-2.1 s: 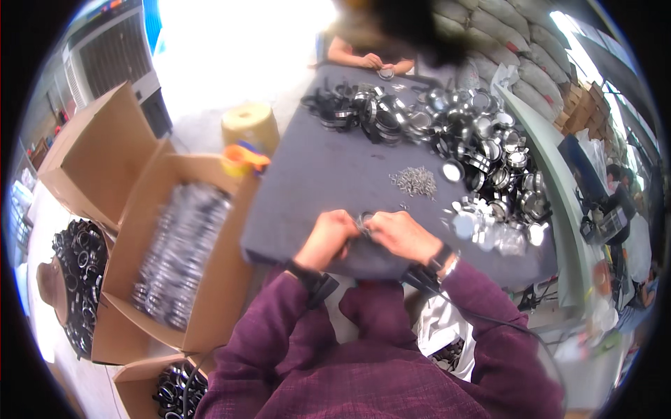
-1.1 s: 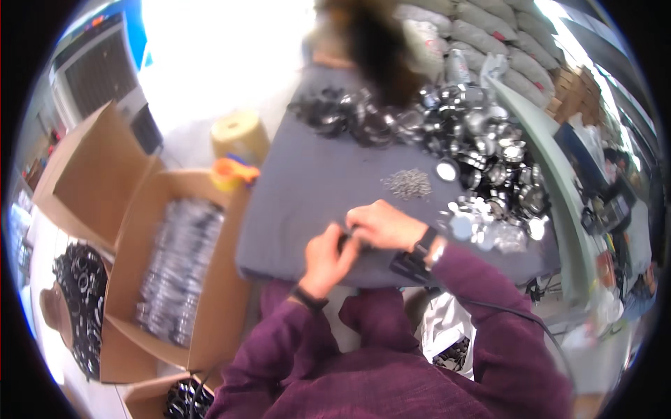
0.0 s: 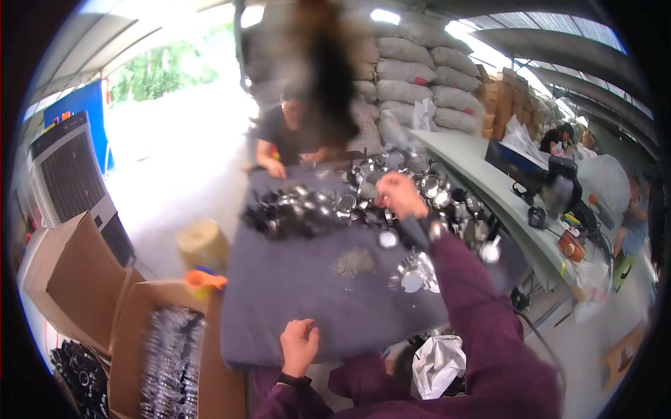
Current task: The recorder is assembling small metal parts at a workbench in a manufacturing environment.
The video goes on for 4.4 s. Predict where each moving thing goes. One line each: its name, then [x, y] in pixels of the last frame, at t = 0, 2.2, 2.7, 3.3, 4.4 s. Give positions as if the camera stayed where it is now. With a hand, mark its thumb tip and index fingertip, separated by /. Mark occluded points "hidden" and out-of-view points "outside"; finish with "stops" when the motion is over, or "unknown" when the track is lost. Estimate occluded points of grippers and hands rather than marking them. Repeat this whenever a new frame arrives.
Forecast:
steel ring with black handle: hidden [247, 346] [316, 310] stops
left hand: [315, 329]/[313, 323] [246, 341]/[253, 342] [319, 318]/[307, 298] [325, 318]/[313, 301] [325, 320]/[303, 297]
right hand: [378, 185]/[379, 186] [293, 380]/[288, 363] [333, 333]/[337, 333] [405, 264]/[405, 265] [325, 307]/[322, 303]

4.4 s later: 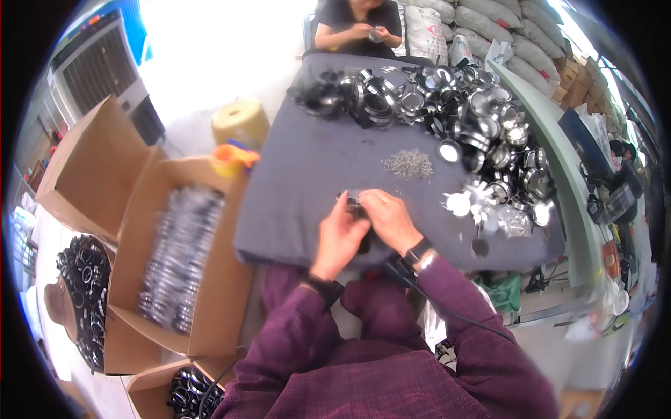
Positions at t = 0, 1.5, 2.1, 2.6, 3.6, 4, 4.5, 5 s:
left hand: [362, 223]/[344, 190] [354, 210]/[356, 201] [354, 210]/[358, 202] [356, 210]/[359, 201] [354, 212]/[357, 203] [354, 212]/[357, 204] [355, 210]/[357, 202] [358, 212]/[361, 207]
right hand: [367, 207]/[366, 201] [399, 195]/[404, 191] [388, 202]/[391, 201] [370, 210]/[373, 208] [445, 193]/[444, 192] [442, 207]/[443, 206] [446, 207]/[447, 202] [419, 206]/[420, 204]

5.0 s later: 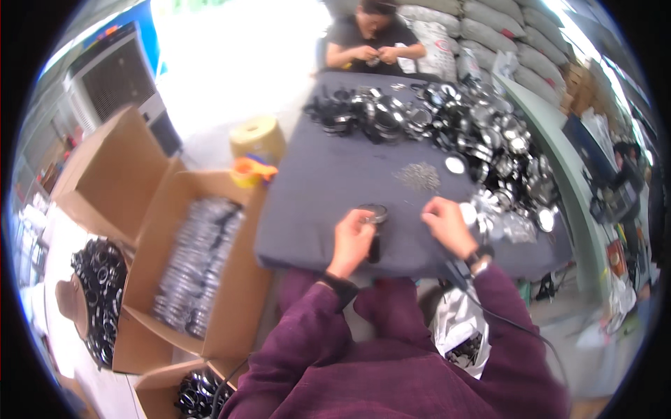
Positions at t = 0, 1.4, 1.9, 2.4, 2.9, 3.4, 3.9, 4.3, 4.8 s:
steel ring with black handle: [373, 218] [369, 217] [370, 219] [375, 218] [380, 224] [371, 224] [365, 228] [373, 224] [402, 220]
left hand: [371, 220]/[373, 216] [366, 220]/[369, 215] [369, 223]/[373, 216] [365, 220]/[364, 220] [365, 225]/[365, 226] [366, 225]/[366, 229] [370, 233]/[359, 228] [363, 230]/[355, 224] [377, 231]/[377, 225]
right hand: [427, 214]/[428, 212] [376, 219]/[382, 220] [380, 228]/[397, 215] [424, 226]/[417, 220] [399, 234]/[399, 225] [379, 229]/[381, 222] [371, 225]/[371, 216] [378, 217]/[380, 215] [429, 215]/[424, 218]

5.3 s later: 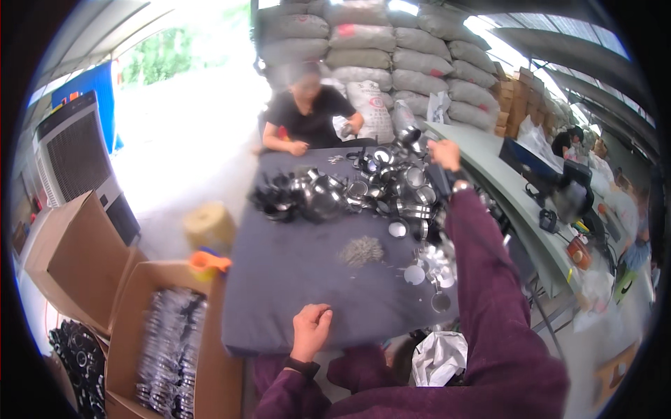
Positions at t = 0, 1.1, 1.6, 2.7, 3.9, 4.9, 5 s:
steel ring with black handle: hidden hidden hidden hidden hidden [297, 328] [306, 302]
left hand: [326, 313]/[326, 309] [170, 418]/[168, 415] [182, 380]/[181, 377] [212, 321]/[212, 319] [173, 394]/[176, 390] [291, 309]/[287, 299] [291, 308]/[279, 293]
right hand: [419, 144]/[422, 149] [342, 312]/[345, 313] [349, 249]/[351, 249] [328, 299]/[329, 293] [326, 297]/[329, 299] [331, 344]/[338, 334] [325, 335]/[336, 328]

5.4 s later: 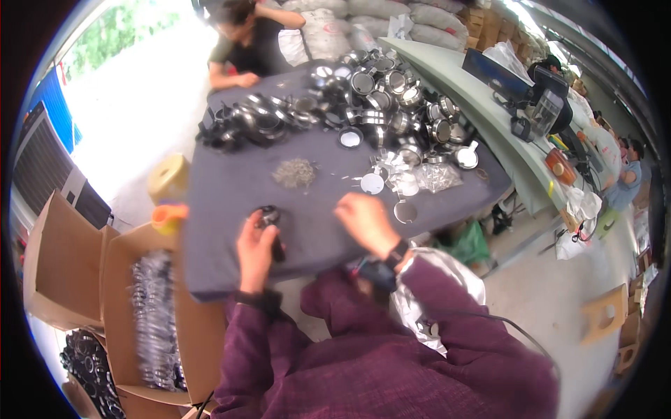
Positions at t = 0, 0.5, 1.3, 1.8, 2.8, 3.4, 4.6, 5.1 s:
left hand: [276, 227]/[266, 211] [268, 231]/[262, 215] [283, 230]/[263, 209] [286, 233]/[260, 209] [289, 233]/[277, 215] [282, 230]/[275, 216] [274, 227]/[275, 219] [271, 224]/[274, 215]
right hand: [342, 212]/[349, 208] [397, 196]/[397, 197] [318, 233]/[319, 232] [280, 218]/[276, 213] [285, 223]/[279, 218] [283, 225]/[278, 220] [310, 195]/[309, 195] [282, 223]/[283, 220]

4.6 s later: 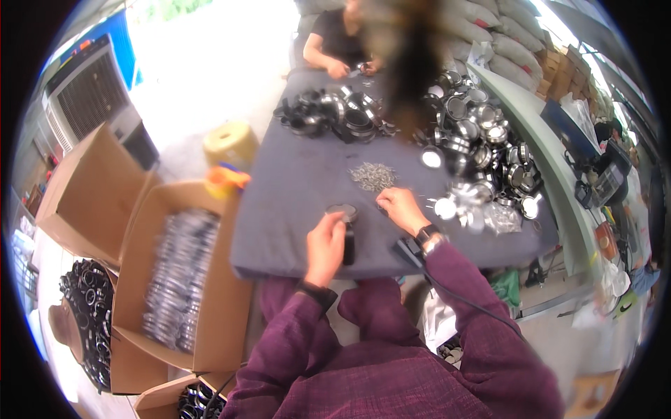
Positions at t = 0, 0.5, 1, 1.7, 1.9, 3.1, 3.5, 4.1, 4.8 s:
steel ring with black handle: [343, 219] [341, 219] [342, 219] [340, 216] [338, 218] [337, 219] [336, 219] [327, 220] [339, 218]
left hand: [339, 225]/[341, 217] [337, 221]/[342, 213] [337, 224]/[343, 215] [336, 226]/[338, 218] [334, 225]/[336, 217] [334, 225]/[336, 217] [332, 225]/[334, 218] [325, 225]/[328, 221] [333, 223]/[338, 217]
right hand: [380, 202]/[378, 202] [352, 223]/[353, 221] [349, 226]/[351, 223] [372, 217]/[373, 216] [418, 204]/[418, 203] [350, 223]/[350, 220] [349, 221]/[349, 217] [338, 221]/[339, 217] [341, 226]/[342, 212]

